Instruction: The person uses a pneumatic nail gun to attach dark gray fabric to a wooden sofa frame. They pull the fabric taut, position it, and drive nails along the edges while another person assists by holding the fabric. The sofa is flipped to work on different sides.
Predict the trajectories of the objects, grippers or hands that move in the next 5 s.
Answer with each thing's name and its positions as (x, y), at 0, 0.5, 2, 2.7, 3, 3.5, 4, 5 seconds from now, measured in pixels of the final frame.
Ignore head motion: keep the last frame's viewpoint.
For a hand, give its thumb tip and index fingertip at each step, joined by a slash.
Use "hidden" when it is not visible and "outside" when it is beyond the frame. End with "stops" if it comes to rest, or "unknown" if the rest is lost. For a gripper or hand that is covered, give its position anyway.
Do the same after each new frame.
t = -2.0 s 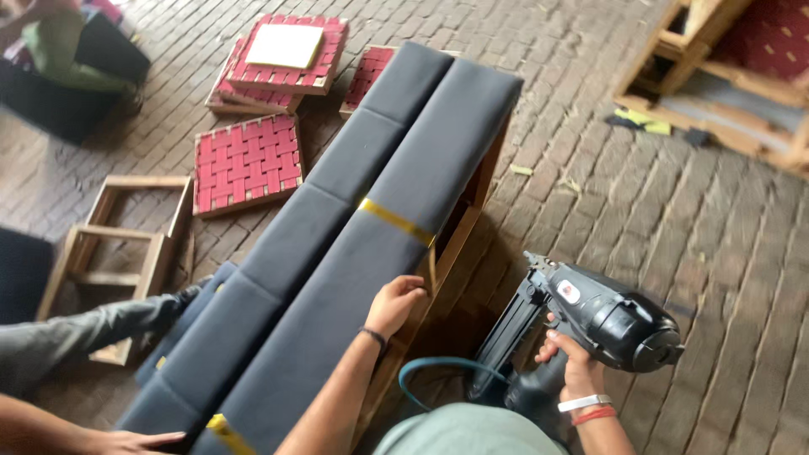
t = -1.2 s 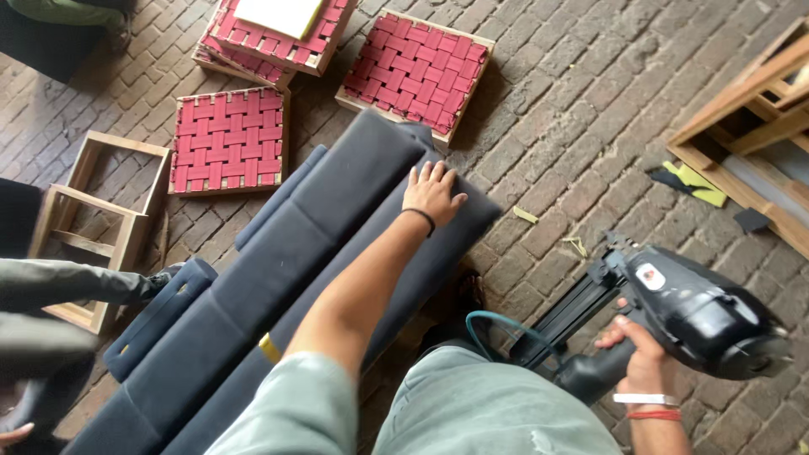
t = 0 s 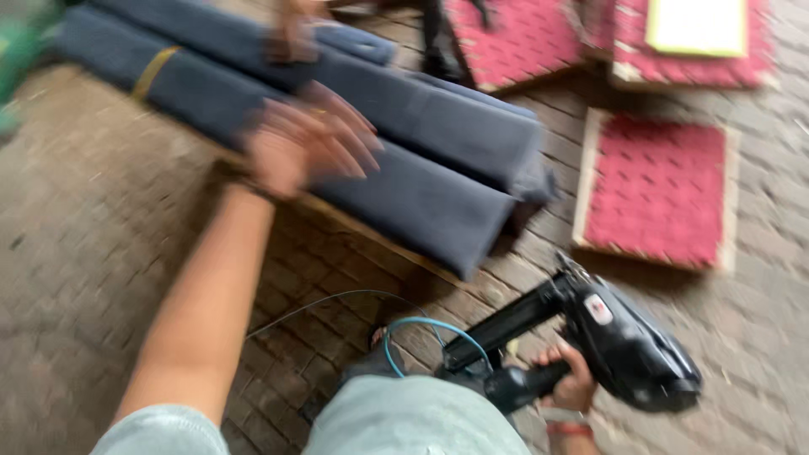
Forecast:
black pneumatic nail gun: (594, 335) (419, 231) (102, 82) (91, 62) (92, 65) (50, 120) (86, 169) (198, 125)
light blue air hose: (407, 321) (297, 333) (45, 236) (27, 114) (36, 103) (62, 129) (35, 112) (170, 88)
left hand: (304, 139)/(344, 133) (295, 327)/(308, 336) (31, 246)/(37, 251) (14, 112)/(25, 117) (27, 98)/(36, 104) (56, 122)/(64, 126) (53, 101)/(65, 102) (156, 98)/(159, 89)
right hand: (566, 343)/(558, 348) (402, 256)/(402, 240) (94, 103)/(102, 102) (77, 75)/(87, 76) (76, 78)/(88, 77) (29, 125)/(63, 120) (75, 167)/(79, 171) (192, 124)/(193, 124)

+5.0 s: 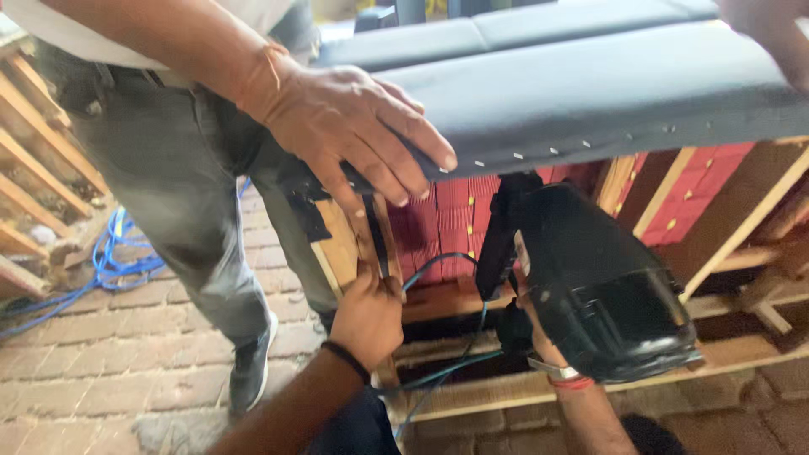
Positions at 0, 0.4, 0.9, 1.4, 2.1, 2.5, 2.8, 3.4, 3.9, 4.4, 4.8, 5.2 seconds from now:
black pneumatic nail gun: (575, 278) (576, 268) (561, 251) (548, 242) (487, 239) (533, 256) (641, 238) (668, 229) (753, 448) outside outside outside
light blue air hose: (423, 269) (425, 258) (418, 259) (420, 271) (410, 277) (419, 282) (424, 282) (433, 276) (474, 393) outside outside (724, 235)
left hand: (393, 309)/(384, 293) (393, 309)/(379, 286) (395, 304)/(380, 281) (393, 305)/(378, 285) (388, 313)/(375, 297) (390, 313)/(376, 299) (389, 318)/(378, 295) (387, 322)/(375, 305) (434, 428)/(437, 391) outside (806, 357)/(766, 321) (710, 273)/(685, 249)
right hand: (535, 296)/(535, 296) (523, 275)/(525, 274) (516, 252)/(517, 248) (502, 242)/(503, 237) (456, 235)/(455, 228) (501, 257)/(499, 247) (588, 245)/(590, 233) (608, 246)/(604, 232) (652, 437)/(662, 409) outside outside outside

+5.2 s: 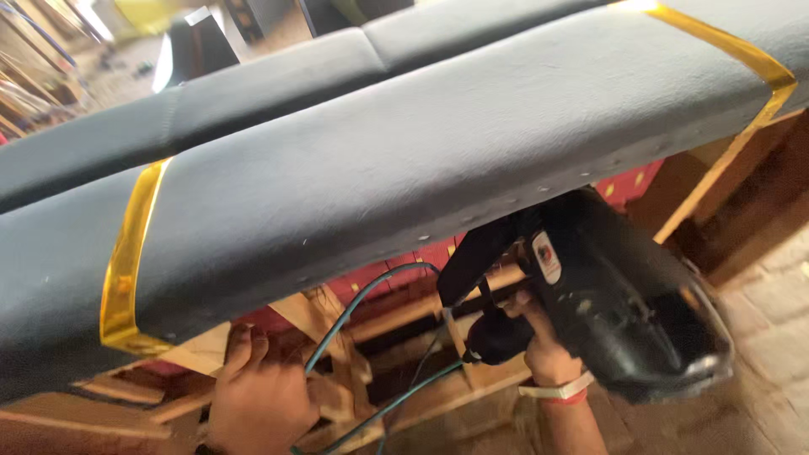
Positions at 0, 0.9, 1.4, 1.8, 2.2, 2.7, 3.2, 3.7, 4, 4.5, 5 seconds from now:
black pneumatic nail gun: (582, 291) (548, 231) (447, 264) (524, 246) (641, 359) outside outside outside (744, 151) (681, 174) (703, 191)
light blue air hose: (344, 316) (352, 292) (340, 293) (359, 304) (502, 366) (806, 281) (640, 210) (606, 212) (607, 206) (617, 200) (632, 209)
left hand: (307, 373)/(290, 347) (317, 340)/(302, 326) (315, 337)/(303, 335) (331, 345)/(315, 333) (359, 354)/(351, 334) (760, 278)/(767, 244) (604, 232)/(581, 221) (579, 244)/(560, 246) (581, 235)/(558, 235) (596, 228)/(574, 234) (613, 232)/(591, 231)
right hand: (520, 296)/(525, 275) (491, 243)/(484, 245) (419, 255)/(418, 245) (466, 247)/(469, 226) (568, 355)/(569, 352) outside outside (778, 137)/(763, 144) (690, 143)/(679, 151) (644, 180)/(636, 187) (651, 201)/(645, 206)

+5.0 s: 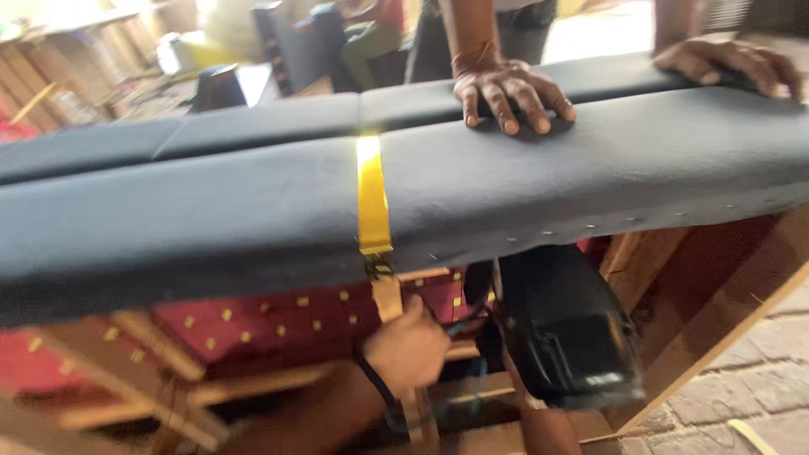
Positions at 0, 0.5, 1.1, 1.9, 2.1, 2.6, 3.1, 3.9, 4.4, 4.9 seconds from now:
black pneumatic nail gun: (554, 322) outside outside outside (449, 399) (494, 220) (514, 236) (512, 322) (486, 310) (447, 233)
light blue air hose: (461, 329) outside outside outside outside outside outside outside outside outside
left hand: (435, 349)/(419, 343) outside outside outside outside (223, 241)/(211, 200) (210, 261)/(220, 212) (314, 256)/(358, 208) (327, 239)/(363, 190) (337, 252)/(348, 210)
right hand: (504, 322)/(501, 325) outside outside outside outside/(387, 420) (486, 241)/(464, 261) (513, 254)/(500, 277) (539, 338)/(528, 357) (499, 328)/(489, 345) (457, 251)/(447, 269)

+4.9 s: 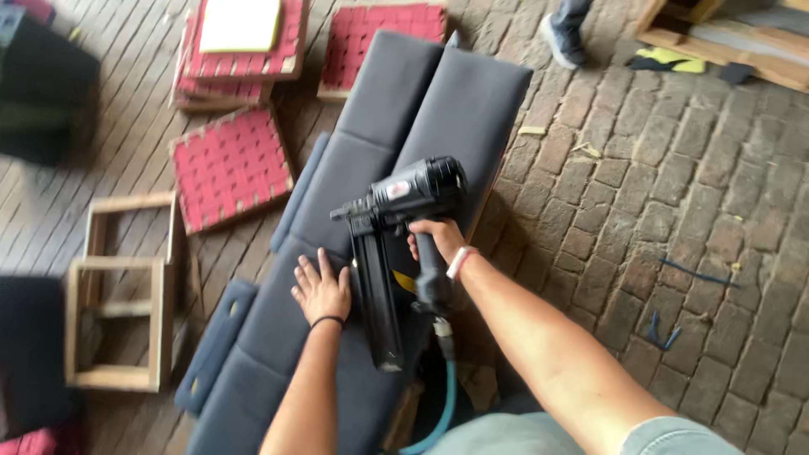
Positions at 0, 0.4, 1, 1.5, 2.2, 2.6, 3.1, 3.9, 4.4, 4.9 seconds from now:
black pneumatic nail gun: (398, 221) (506, 246) outside outside outside outside outside outside outside outside
light blue air hose: (445, 415) (405, 447) (478, 377) outside outside outside outside outside hidden hidden
left hand: (351, 271)/(322, 251) (379, 312)/(363, 295) (476, 376)/(454, 377) outside outside outside outside outside unknown
right hand: (414, 226)/(412, 231) (525, 250)/(514, 257) outside outside outside outside outside outside outside outside

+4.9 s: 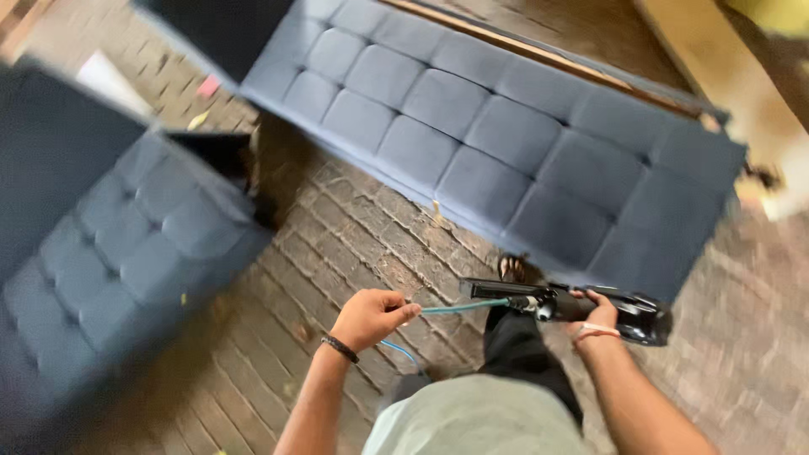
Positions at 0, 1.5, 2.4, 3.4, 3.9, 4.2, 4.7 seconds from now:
black pneumatic nail gun: (582, 306) (538, 166) stops
light blue air hose: (425, 310) (561, 301) (651, 399) (773, 448) outside (783, 437) outside
left hand: (418, 308)/(401, 321) (527, 382)/(520, 372) outside outside outside outside outside
right hand: (588, 284)/(581, 286) (585, 215)/(586, 220) (599, 302)/(594, 307) outside outside (751, 374)/(754, 378) (644, 426)/(651, 433)

